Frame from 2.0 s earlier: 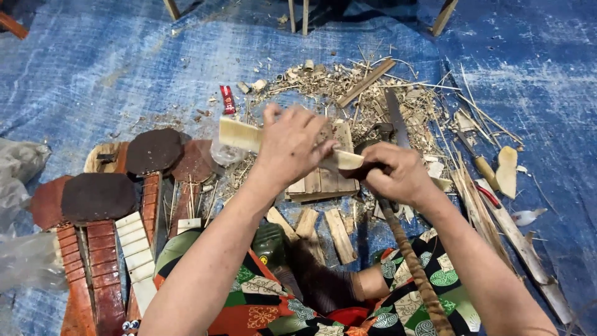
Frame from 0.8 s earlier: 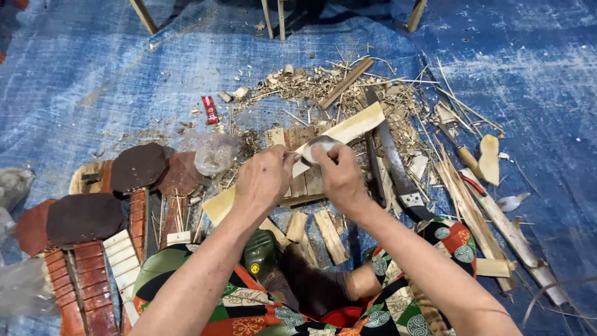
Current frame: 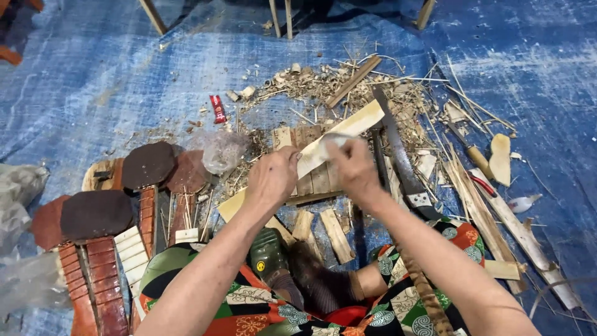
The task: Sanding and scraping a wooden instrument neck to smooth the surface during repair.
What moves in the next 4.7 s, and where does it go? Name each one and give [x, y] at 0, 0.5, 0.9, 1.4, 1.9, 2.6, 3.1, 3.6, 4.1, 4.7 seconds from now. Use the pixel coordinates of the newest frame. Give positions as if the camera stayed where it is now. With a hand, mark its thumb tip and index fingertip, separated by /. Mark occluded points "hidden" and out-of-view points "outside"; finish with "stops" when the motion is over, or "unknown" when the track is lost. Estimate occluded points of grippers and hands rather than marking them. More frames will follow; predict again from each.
pale wooden instrument neck: [302, 161] [301, 159] [304, 158] [314, 151] [316, 165] [311, 185] [312, 176] [318, 168] [318, 174] [314, 177]
small piece of sandpaper: [334, 143] [329, 138] [322, 148] [417, 116] [343, 131] [376, 108] [367, 109] [396, 97] [364, 110] [370, 104]
left hand: [296, 158]/[300, 160] [290, 156]/[297, 156] [292, 155]/[299, 154] [307, 160]/[308, 152] [314, 176]/[322, 166] [316, 192]/[324, 183] [313, 189]/[318, 185] [313, 186]/[321, 175] [310, 174]/[315, 157] [316, 185]/[322, 168]
right hand: [333, 147]/[327, 146] [328, 146]/[325, 147] [333, 144]/[328, 139] [412, 122]/[407, 115] [350, 131]/[336, 124] [377, 109]/[372, 109] [373, 120]/[363, 112] [397, 101]/[397, 103] [355, 140]/[345, 132] [373, 112]/[361, 107]

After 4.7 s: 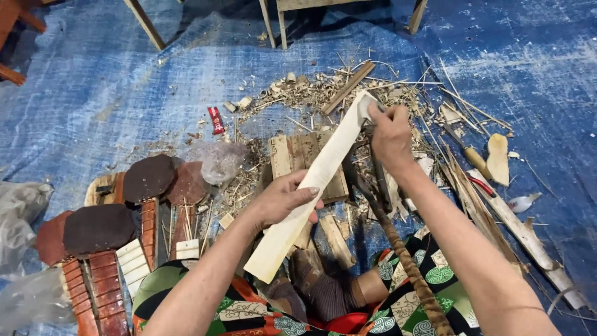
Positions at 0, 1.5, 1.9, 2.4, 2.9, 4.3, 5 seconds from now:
pale wooden instrument neck: [313, 183] [256, 136] [265, 145] [277, 156] [280, 157] [279, 156] [286, 148]
small piece of sandpaper: [368, 109] [358, 145] [367, 142] [316, 138] [314, 134] [335, 115] [360, 132]
left hand: [316, 190]/[321, 173] [318, 149]/[309, 167] [311, 135]/[319, 149] [296, 141]/[299, 124] [296, 143]/[299, 124] [291, 147]/[294, 127] [291, 137]/[296, 119]
right hand: [370, 117]/[358, 112] [360, 146]/[360, 134] [359, 142]/[362, 139] [324, 146]/[315, 142] [326, 136]/[310, 130] [345, 124]/[332, 110] [371, 126]/[371, 109]

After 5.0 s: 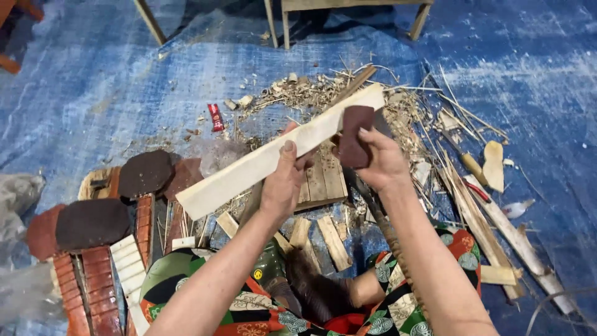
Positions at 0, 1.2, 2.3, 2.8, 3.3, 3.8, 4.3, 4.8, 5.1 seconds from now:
pale wooden instrument neck: [283, 149] [317, 176] [314, 175] [314, 178] [320, 179] [317, 173] [322, 169] [319, 173] [323, 186]
small piece of sandpaper: [355, 135] [384, 104] [377, 109] [374, 113] [357, 131] [339, 146] [319, 172] [319, 170] [402, 105]
left hand: [289, 139]/[293, 121] [320, 194]/[318, 184] [318, 197]/[312, 184] [318, 199]/[310, 182] [319, 199]/[314, 186] [318, 198]/[313, 187] [324, 198]/[312, 184] [322, 201]/[310, 188] [329, 207]/[316, 188]
right hand: [367, 130]/[366, 114] [381, 110]/[378, 116] [377, 114]/[374, 119] [367, 117]/[368, 126] [355, 134]/[358, 138] [341, 148]/[345, 157] [342, 157]/[344, 155] [341, 159]/[343, 157] [400, 115]/[398, 111]

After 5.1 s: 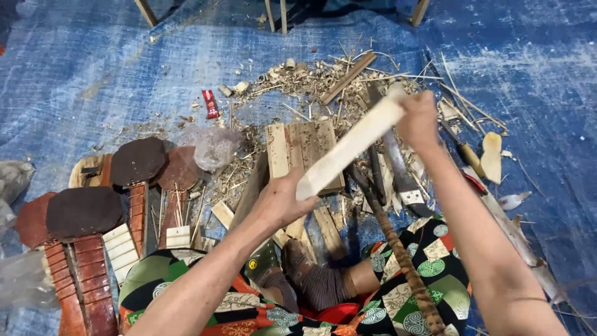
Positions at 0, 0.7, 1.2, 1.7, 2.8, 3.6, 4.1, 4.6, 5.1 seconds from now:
pale wooden instrument neck: [317, 177] [326, 177] [317, 170] [312, 173] [314, 171] [316, 145] [286, 125] [251, 145] [242, 167]
small piece of sandpaper: [398, 95] [366, 101] [360, 107] [343, 124] [333, 147] [403, 126] [334, 162] [350, 139] [333, 130]
left hand: [323, 198]/[311, 180] [319, 174]/[322, 187] [312, 169]/[316, 190] [305, 160]/[312, 202] [309, 169]/[316, 180] [313, 167]/[320, 173] [313, 166]/[307, 171] [267, 129]/[268, 126] [232, 160]/[245, 146]
right hand: [396, 105]/[394, 101] [360, 107]/[352, 103] [359, 114]/[353, 112] [344, 126]/[343, 129] [343, 147]/[335, 142] [400, 127]/[402, 116] [335, 166]/[332, 156] [342, 155]/[338, 150] [333, 145]/[325, 131]

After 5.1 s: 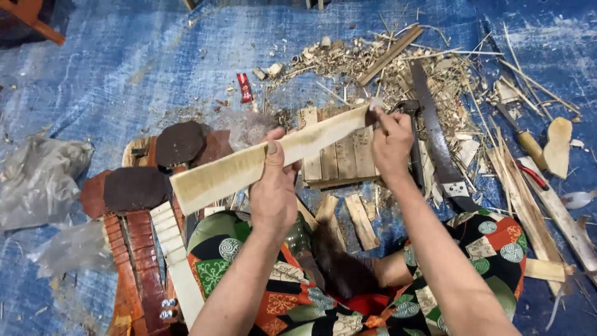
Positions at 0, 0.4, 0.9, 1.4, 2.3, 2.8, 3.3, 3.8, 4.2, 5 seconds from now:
pale wooden instrument neck: [278, 154] [286, 156] [280, 159] [280, 156] [272, 159] [263, 161] [270, 158] [270, 147] [286, 137] [313, 145]
small piece of sandpaper: [376, 108] [347, 120] [329, 134] [321, 141] [342, 130] [385, 121] [380, 143] [382, 141] [370, 164] [323, 155]
left hand: [267, 147]/[280, 132] [266, 151]/[279, 139] [259, 153]/[270, 142] [262, 148]/[266, 136] [253, 151]/[258, 146] [242, 152]/[246, 146] [247, 153]/[248, 147] [245, 140]/[240, 121] [239, 119]/[243, 119] [303, 146]/[280, 106]
right hand: [375, 126]/[367, 110] [350, 133]/[337, 121] [337, 140]/[322, 130] [345, 149]/[341, 133] [350, 143]/[340, 126] [375, 133]/[370, 121] [377, 136]/[372, 121] [390, 138]/[382, 130] [371, 158]/[374, 150] [332, 169]/[324, 156]

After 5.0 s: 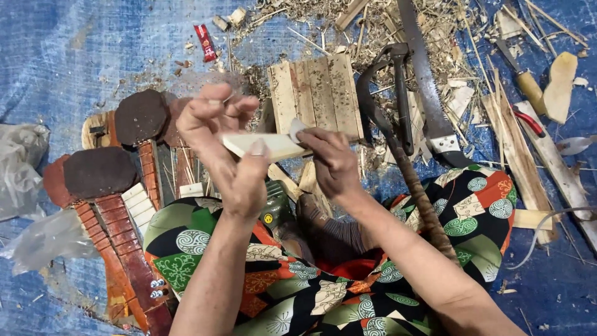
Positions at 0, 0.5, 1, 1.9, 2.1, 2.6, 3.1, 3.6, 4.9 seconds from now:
pale wooden instrument neck: [271, 147] [273, 141] [260, 139] [266, 141] [267, 138] [265, 143] [265, 142] [264, 143] [278, 143]
small piece of sandpaper: [300, 133] [291, 136] [328, 137] [316, 135] [302, 135] [311, 136] [318, 135] [311, 125] [314, 126]
left hand: [260, 147]/[216, 102] [241, 149]/[225, 124] [225, 123]/[216, 119] [223, 128]/[220, 120] [227, 130]/[225, 122] [223, 131]/[220, 123] [219, 132]/[217, 121] [234, 135]/[231, 121] [259, 154]/[261, 129]
right hand: [313, 147]/[300, 134] [305, 158]/[290, 144] [322, 146]/[316, 137] [322, 148]/[307, 138] [315, 151]/[297, 142] [319, 145]/[302, 135] [321, 145]/[310, 136] [309, 131]/[304, 126] [321, 137]/[311, 126]

